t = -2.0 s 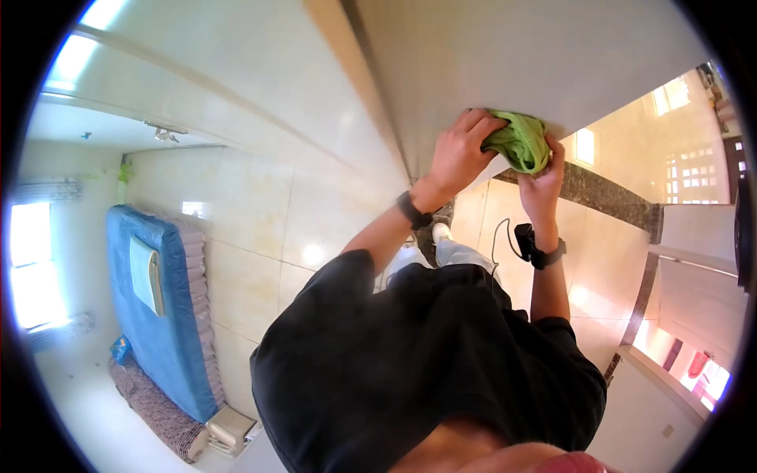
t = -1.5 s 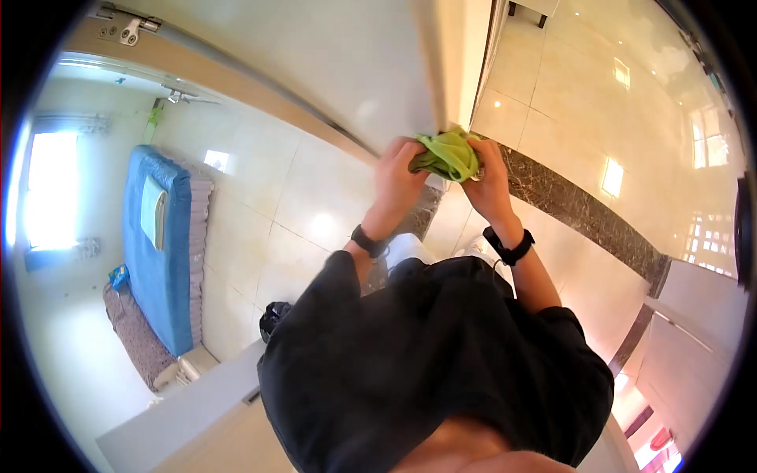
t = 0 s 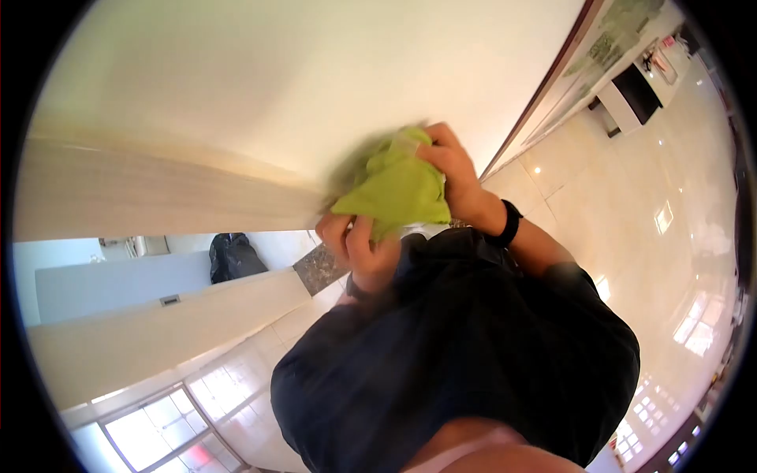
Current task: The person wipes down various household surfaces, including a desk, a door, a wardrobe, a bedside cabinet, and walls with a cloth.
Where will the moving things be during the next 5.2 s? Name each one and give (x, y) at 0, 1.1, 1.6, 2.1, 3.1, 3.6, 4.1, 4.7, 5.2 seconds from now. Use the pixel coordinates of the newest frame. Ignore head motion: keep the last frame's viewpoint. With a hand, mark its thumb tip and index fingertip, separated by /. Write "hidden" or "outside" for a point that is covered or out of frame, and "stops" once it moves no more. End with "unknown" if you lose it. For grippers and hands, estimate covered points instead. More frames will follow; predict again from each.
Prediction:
green cleaning cloth: (396, 186) (540, 63) (482, 123) (479, 132) (617, 50) (620, 34) (637, 35) (650, 25) (642, 38)
left hand: (380, 207)/(369, 202) (520, 86)/(526, 56) (458, 152)/(459, 129) (465, 155)/(466, 136) (610, 56)/(617, 43) (610, 35)/(618, 26) (629, 35)/(636, 26) (647, 30)/(648, 20) (642, 47)/(642, 34)
right hand: (404, 185)/(401, 147) (542, 83)/(550, 42) (498, 134)/(496, 104) (498, 140)/(490, 113) (609, 59)/(615, 43) (616, 41)/(621, 19) (631, 37)/(633, 26) (652, 37)/(654, 20) (643, 45)/(645, 33)

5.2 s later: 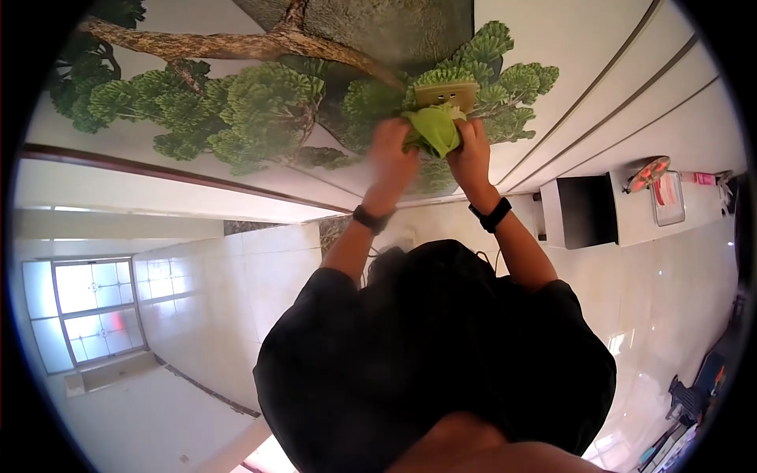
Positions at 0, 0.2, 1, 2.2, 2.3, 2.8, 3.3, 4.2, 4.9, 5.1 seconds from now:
green cleaning cloth: (434, 129) (430, 109) (350, 137) (355, 150) (371, 155) (475, 83) (540, 124) (574, 133) (619, 110) (607, 123)
left hand: (411, 145)/(410, 123) (399, 125)/(400, 105) (322, 154)/(319, 137) (331, 158)/(325, 145) (346, 164)/(344, 152) (448, 92)/(451, 67) (521, 131)/(528, 115) (560, 135)/(567, 125) (603, 107)/(616, 94) (591, 121)/(601, 110)
right hand: (451, 141)/(455, 120) (448, 124)/(453, 99) (366, 140)/(362, 119) (370, 153)/(373, 138) (390, 166)/(389, 149) (494, 98)/(499, 67) (549, 137)/(554, 118) (576, 143)/(585, 127) (611, 118)/(622, 107) (597, 131)/(607, 118)

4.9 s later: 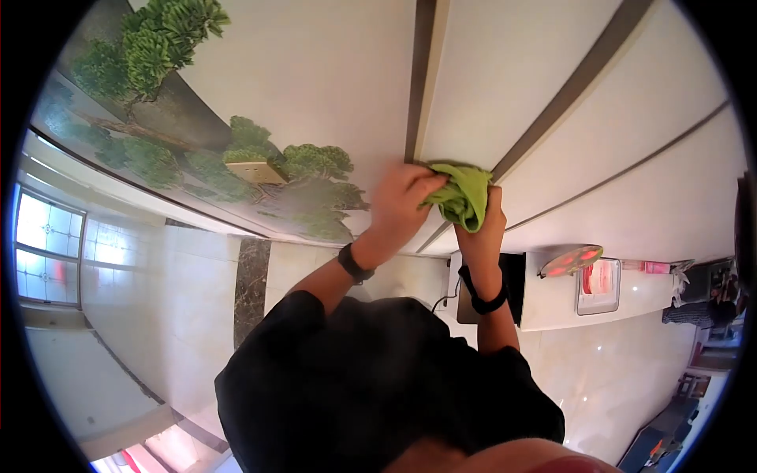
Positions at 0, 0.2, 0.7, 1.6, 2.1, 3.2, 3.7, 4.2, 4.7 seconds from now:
green cleaning cloth: (461, 194) (456, 208) (348, 235) (230, 471) outside outside hidden outside hidden
left hand: (428, 190)/(443, 175) (427, 203)/(439, 193) (333, 246)/(329, 237) outside outside outside unknown
right hand: (456, 203)/(476, 190) (446, 215)/(465, 201) (351, 248)/(361, 230) outside/(215, 463) outside outside unknown

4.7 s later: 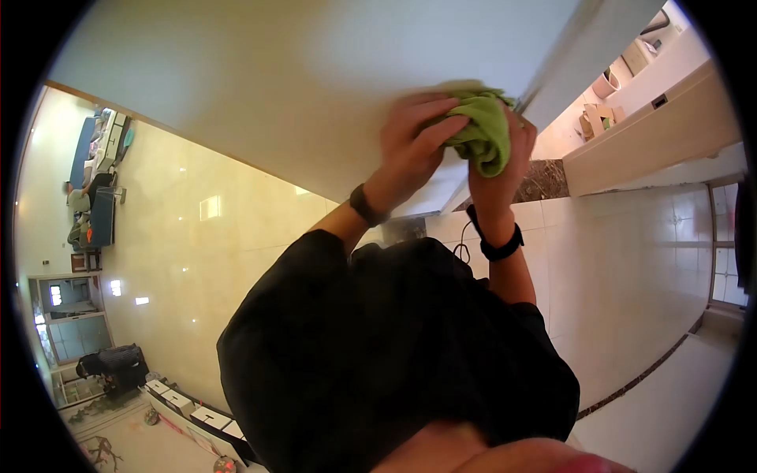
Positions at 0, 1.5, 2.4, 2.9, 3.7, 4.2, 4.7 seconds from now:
green cleaning cloth: (479, 125) (410, 140) (221, 182) (272, 192) (199, 180) (226, 165) (247, 59)
left hand: (449, 126)/(465, 119) (378, 136)/(387, 126) (215, 173)/(195, 174) (265, 188)/(256, 176) (169, 157)/(162, 156) (222, 140)/(208, 135) (248, 51)/(243, 40)
right hand: (475, 135)/(495, 103) (409, 147)/(416, 112) (233, 181)/(222, 159) (285, 202)/(275, 180) (253, 164)/(244, 164) (252, 168)/(245, 179) (256, 70)/(251, 53)

